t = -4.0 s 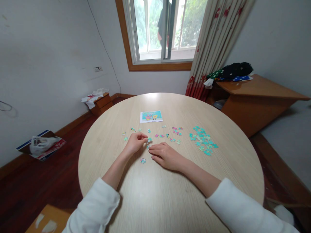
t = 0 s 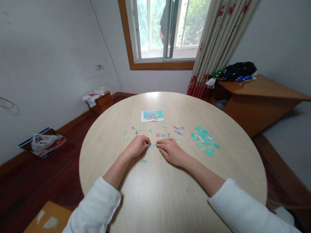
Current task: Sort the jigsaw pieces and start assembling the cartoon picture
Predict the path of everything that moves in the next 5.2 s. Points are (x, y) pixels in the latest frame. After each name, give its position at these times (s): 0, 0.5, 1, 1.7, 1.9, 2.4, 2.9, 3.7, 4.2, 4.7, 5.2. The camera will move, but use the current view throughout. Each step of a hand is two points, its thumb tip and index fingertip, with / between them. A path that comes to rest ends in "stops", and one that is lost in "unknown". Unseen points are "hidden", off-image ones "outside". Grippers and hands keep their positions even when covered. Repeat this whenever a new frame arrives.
left hand: (147, 146)/(151, 147) (145, 137)/(146, 138) (129, 126)/(131, 125) (119, 125)/(122, 123) (119, 125)/(122, 124) (120, 124)/(122, 123) (124, 125)/(126, 124) (149, 134)/(149, 136) stops
right hand: (159, 148)/(154, 147) (170, 136)/(167, 137) (172, 136)/(168, 137) (171, 137)/(167, 139) stops

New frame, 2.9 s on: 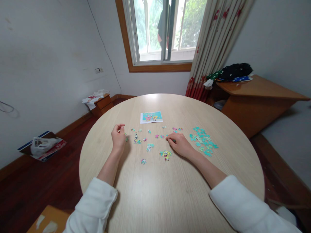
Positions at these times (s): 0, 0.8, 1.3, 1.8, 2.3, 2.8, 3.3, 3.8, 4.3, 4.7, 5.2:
teal jigsaw piece: (149, 131) (149, 136) (150, 136) (149, 136) (149, 136) (142, 130) (140, 130) (142, 131) (142, 133) stops
left hand: (123, 127)/(126, 126) (148, 136)/(149, 137) (149, 138)/(148, 138) (149, 137)/(149, 137) (148, 138)/(149, 136) (142, 130)/(141, 129) (140, 129)/(139, 129) (142, 131)/(140, 131) stops
right hand: (169, 140)/(165, 141) (168, 139)/(165, 141) (168, 139)/(165, 142) (168, 139)/(165, 142) (168, 139)/(165, 142) (169, 139)/(165, 142) (169, 140)/(165, 142) (172, 136)/(168, 137) (175, 137)/(170, 140) (176, 137)/(173, 143) (177, 137)/(173, 141)

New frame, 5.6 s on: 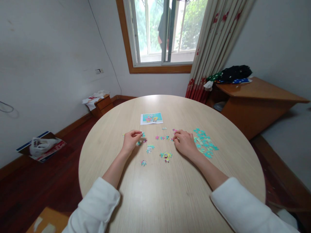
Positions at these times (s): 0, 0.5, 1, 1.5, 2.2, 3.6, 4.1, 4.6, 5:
teal jigsaw piece: (144, 135) (144, 135) (145, 135) (155, 146) (155, 145) (154, 152) stops
left hand: (144, 134)/(142, 133) (144, 134)/(143, 134) (145, 135)/(143, 134) (155, 143)/(149, 142) (155, 144)/(149, 143) (149, 150)/(148, 151) stops
right hand: (177, 138)/(173, 142) (177, 138)/(173, 142) (175, 138)/(171, 140) (157, 148)/(155, 142) (156, 148)/(156, 144) (156, 153)/(156, 152) (156, 153)/(155, 153) (156, 153)/(154, 151) (155, 153)/(153, 150)

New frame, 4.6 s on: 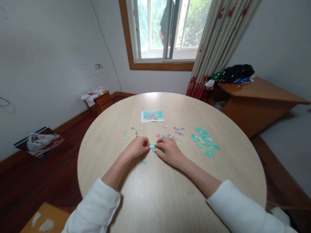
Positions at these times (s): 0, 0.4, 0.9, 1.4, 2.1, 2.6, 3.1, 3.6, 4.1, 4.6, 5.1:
right hand: (156, 151)/(155, 149) (156, 151)/(154, 148) (155, 151)/(154, 150) (158, 151)/(152, 150) (158, 149)/(154, 151) (159, 148)/(153, 150) (160, 148)/(154, 150) (160, 148)/(153, 147) (167, 143)/(162, 144) (169, 161)/(165, 152) (166, 156)/(163, 151)

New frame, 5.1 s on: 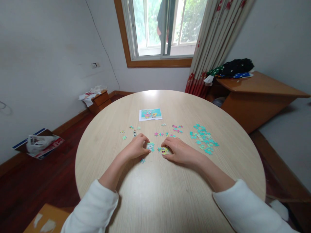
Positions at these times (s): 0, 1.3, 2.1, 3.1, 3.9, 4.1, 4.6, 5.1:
white and blue jigsaw section: (151, 147) (151, 148) (152, 147) (152, 144) (155, 141) stops
left hand: (149, 150)/(149, 144) (149, 151)/(150, 145) (149, 150)/(151, 144) (154, 146)/(150, 141) (155, 140)/(151, 137) (156, 140)/(153, 138) (157, 142)/(152, 139) (157, 143)/(152, 140)
right hand: (165, 155)/(161, 149) (163, 152)/(161, 148) (154, 146)/(154, 145) (153, 143)/(153, 145) (155, 141)/(156, 137) stops

